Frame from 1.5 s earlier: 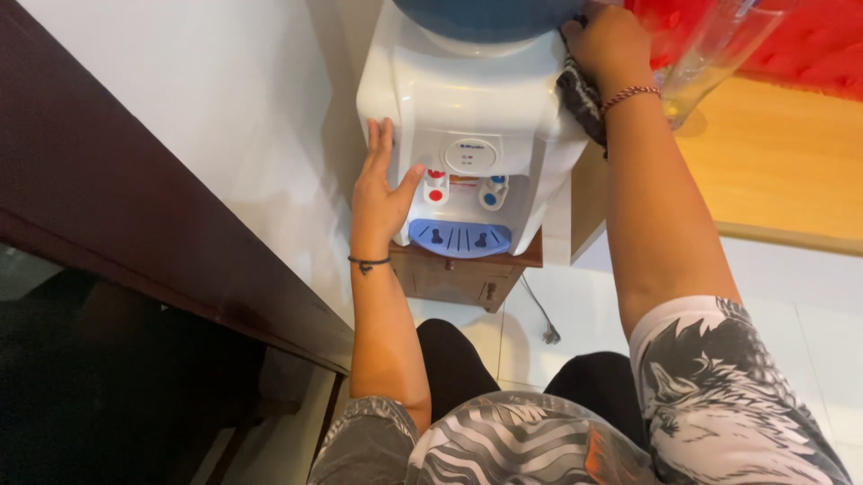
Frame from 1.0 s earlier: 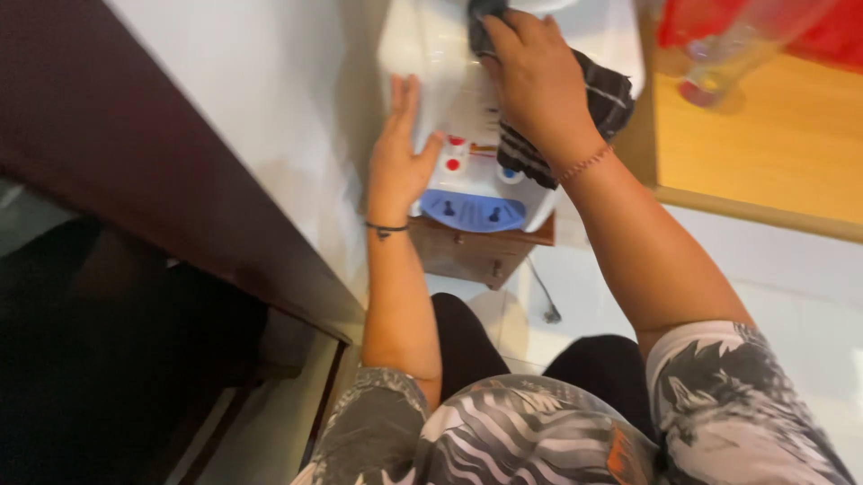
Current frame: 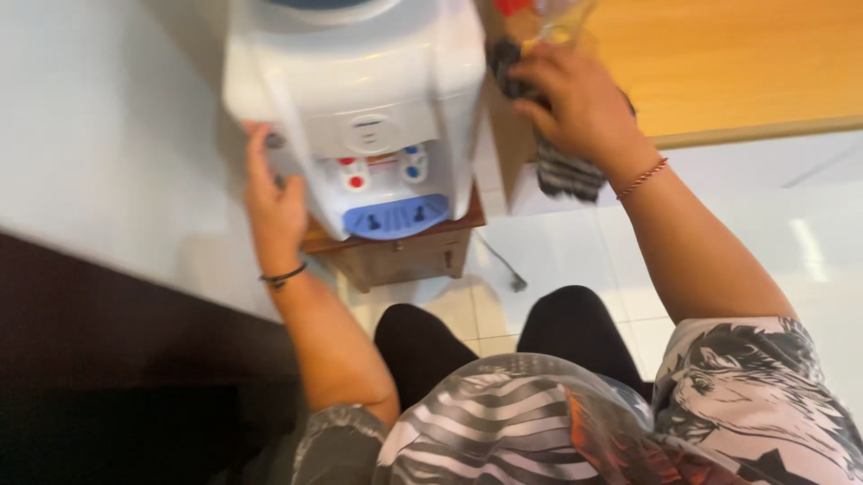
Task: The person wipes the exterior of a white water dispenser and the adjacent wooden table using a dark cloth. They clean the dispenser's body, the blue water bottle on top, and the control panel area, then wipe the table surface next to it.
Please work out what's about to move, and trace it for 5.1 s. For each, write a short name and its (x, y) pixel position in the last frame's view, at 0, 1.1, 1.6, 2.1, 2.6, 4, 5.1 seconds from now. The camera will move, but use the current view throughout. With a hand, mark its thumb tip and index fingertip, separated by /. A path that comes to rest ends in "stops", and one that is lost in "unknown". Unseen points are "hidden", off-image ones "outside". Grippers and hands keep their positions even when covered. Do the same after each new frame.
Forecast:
dark plaid cloth: (564, 128) (860, 80) (816, 23) (688, 120) (758, 165) (632, 190) outside
left hand: (294, 179)/(268, 126) (616, 125)/(618, 74) (605, 107)/(611, 81) (596, 103)/(604, 83) (613, 108)/(628, 84) (579, 113)/(589, 81) (601, 109)/(597, 73)
right hand: (518, 112)/(518, 79) (804, 36)/(830, 8) outside (634, 122)/(635, 87) (772, 146)/(816, 142) (608, 183)/(621, 170) (797, 30)/outside

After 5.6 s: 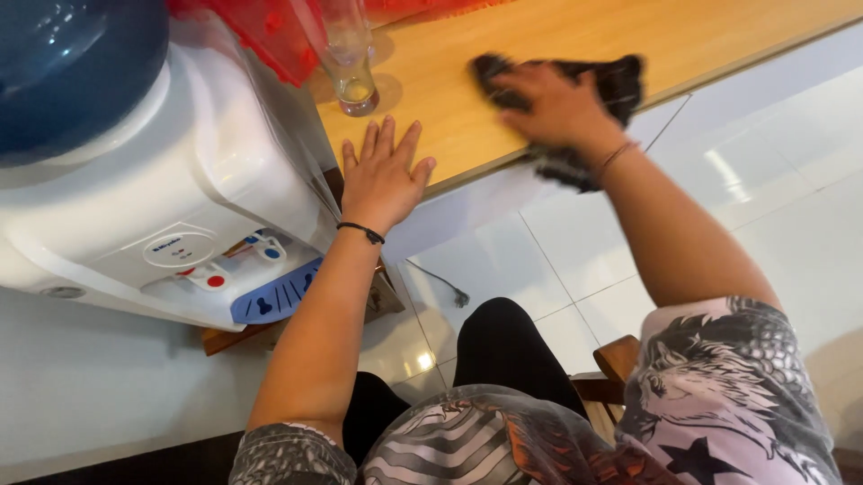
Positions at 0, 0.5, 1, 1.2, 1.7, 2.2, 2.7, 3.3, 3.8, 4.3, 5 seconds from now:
dark plaid cloth: (573, 108) (687, 85) (496, 206) (520, 194) (572, 174) (507, 202) (529, 124) (544, 65) (508, 132) (477, 189) (595, 159)
left hand: (429, 161)/(413, 122) (429, 161)/(414, 121) (431, 157)/(414, 118) (437, 159)/(421, 118) (439, 161)/(423, 123) (431, 157)/(415, 119) (431, 163)/(414, 124) (429, 161)/(414, 125) (426, 158)/(412, 118) (415, 150)/(395, 107) (430, 161)/(413, 126)
right hand: (506, 121)/(503, 79) (638, 48)/(653, 34) (459, 210)/(500, 186) (494, 197)/(522, 174) (570, 159)/(607, 150) (501, 197)/(507, 178) (493, 129)/(481, 92) (491, 79)/(487, 40) (464, 151)/(447, 105) (431, 205)/(425, 171) (582, 151)/(623, 138)

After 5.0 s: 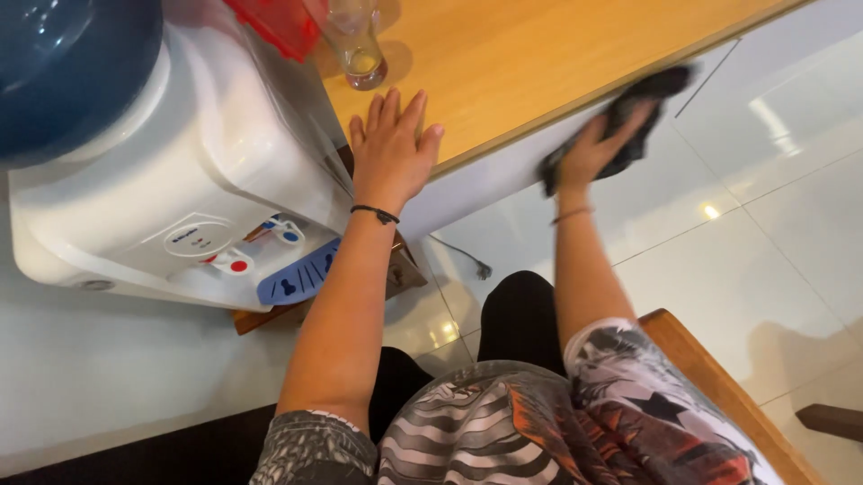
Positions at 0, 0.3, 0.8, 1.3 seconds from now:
dark plaid cloth: (614, 128) (646, 100) (708, 49) (543, 102)
right hand: (599, 120)/(644, 104) (650, 88)/(686, 71) (640, 22)/(649, 2) (490, 108)/(484, 66)

